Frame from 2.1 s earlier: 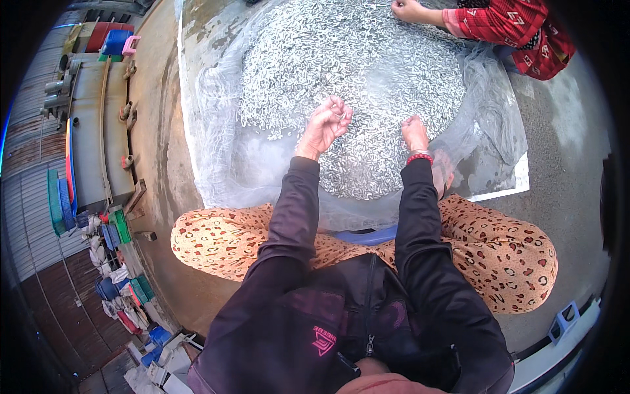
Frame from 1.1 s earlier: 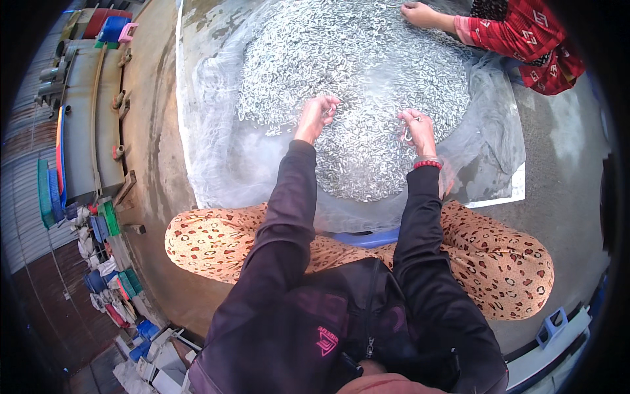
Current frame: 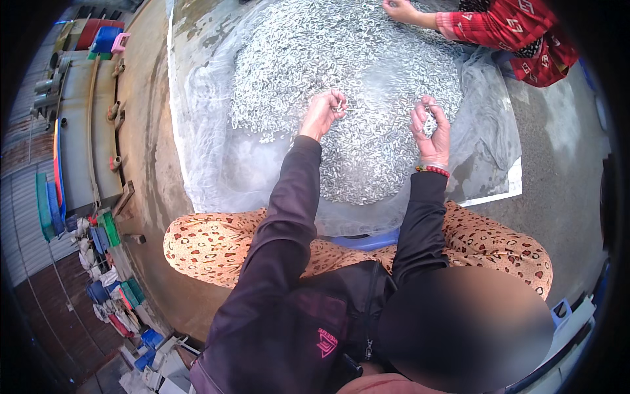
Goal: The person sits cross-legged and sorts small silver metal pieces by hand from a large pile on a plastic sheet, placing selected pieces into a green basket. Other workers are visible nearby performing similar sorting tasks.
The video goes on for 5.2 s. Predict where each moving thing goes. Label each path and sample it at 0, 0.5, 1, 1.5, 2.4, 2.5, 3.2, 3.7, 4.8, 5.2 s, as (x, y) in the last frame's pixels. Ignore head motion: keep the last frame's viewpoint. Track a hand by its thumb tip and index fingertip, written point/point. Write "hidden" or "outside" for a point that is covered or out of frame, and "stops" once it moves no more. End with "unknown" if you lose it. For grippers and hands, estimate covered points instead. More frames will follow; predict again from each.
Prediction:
handful of small silver metal hooks: (428, 122) (422, 121) (383, 125) (401, 127) hidden hidden (493, 163) stops
left hand: (336, 102)/(341, 98) (359, 107)/(352, 107) (375, 107)/(371, 110) (353, 100)/(345, 95) (384, 43)/(384, 43) (389, 45)/(389, 45) (475, 95)/(468, 74) (367, 106)/(365, 91) (317, 100)/(323, 104) (333, 108)/(333, 105)
right hand: (429, 102)/(421, 100) (430, 106)/(425, 105) (388, 108)/(377, 104) (414, 110)/(405, 106) unknown

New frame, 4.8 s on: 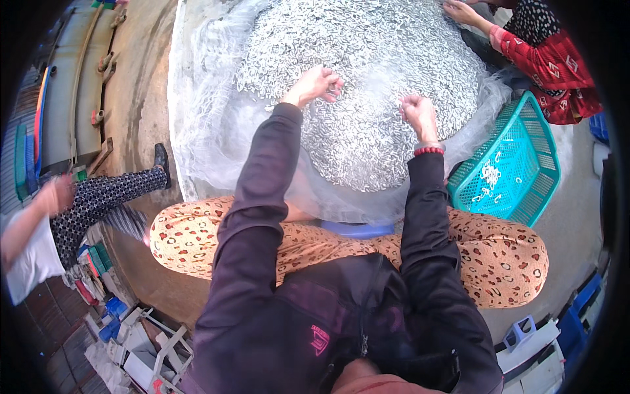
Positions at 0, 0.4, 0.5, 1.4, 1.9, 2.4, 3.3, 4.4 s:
left hand: (339, 77)/(342, 82) (349, 89)/(349, 85) (347, 95)/(347, 92) (287, 94)/(292, 95) (305, 129)/(299, 131) (292, 95)/(298, 108) (384, 75)/(379, 74) (402, 77)/(397, 69)
right hand: (403, 104)/(400, 102) (410, 72)/(407, 70) (406, 66)/(408, 63) (388, 101)/(374, 76) (400, 82)/(389, 76) (349, 102)/(350, 103) (437, 117)/(430, 115) (429, 103)/(416, 96)

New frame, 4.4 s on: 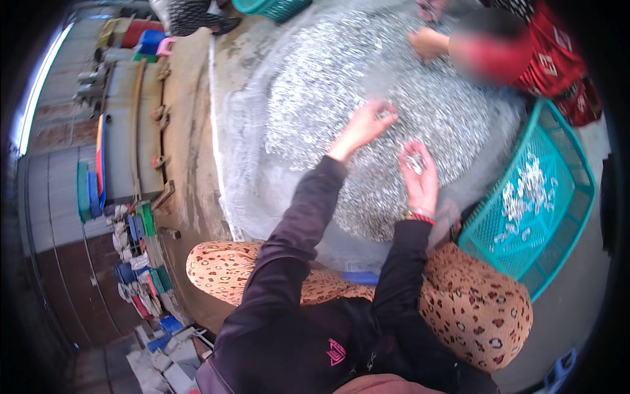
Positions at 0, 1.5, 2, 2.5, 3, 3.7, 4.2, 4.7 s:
small bunch of silver metal hooks: (415, 164) (365, 170) (384, 166) (381, 163) (398, 159) (368, 146) (369, 152) (370, 157)
left hand: (394, 126)/(391, 116) (350, 161)/(359, 159) (358, 160)/(359, 147) (367, 158)/(364, 154) (350, 141)/(349, 136) (357, 155)/(351, 154) (362, 158)/(360, 154) (352, 154)/(349, 152)
right hand: (427, 146)/(415, 141) (368, 156)/(367, 165) (378, 153)/(378, 155) (379, 155)/(381, 157) (401, 138)/(388, 138) (372, 136)/(376, 132) (363, 139)/(368, 136) (376, 137)/(376, 138)

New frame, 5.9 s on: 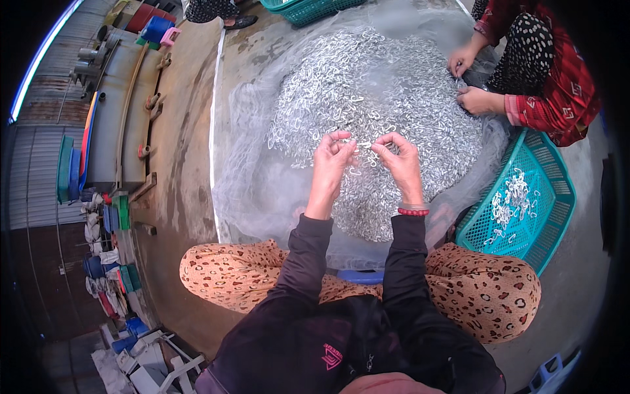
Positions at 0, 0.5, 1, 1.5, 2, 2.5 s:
small bunch of silver metal hooks: (368, 147) (388, 151) (406, 155) (422, 159) (409, 163) (419, 171)
left hand: (354, 141)/(349, 135) (357, 149)/(358, 152) (347, 129)/(348, 131) (319, 131)/(331, 137) (358, 167)/(353, 164) (356, 146)/(351, 149)
right hand: (374, 148)/(377, 146) (381, 152)/(382, 148) (392, 140)/(393, 137) (420, 142)/(416, 129) (435, 147)/(408, 131) (418, 152)/(409, 143)

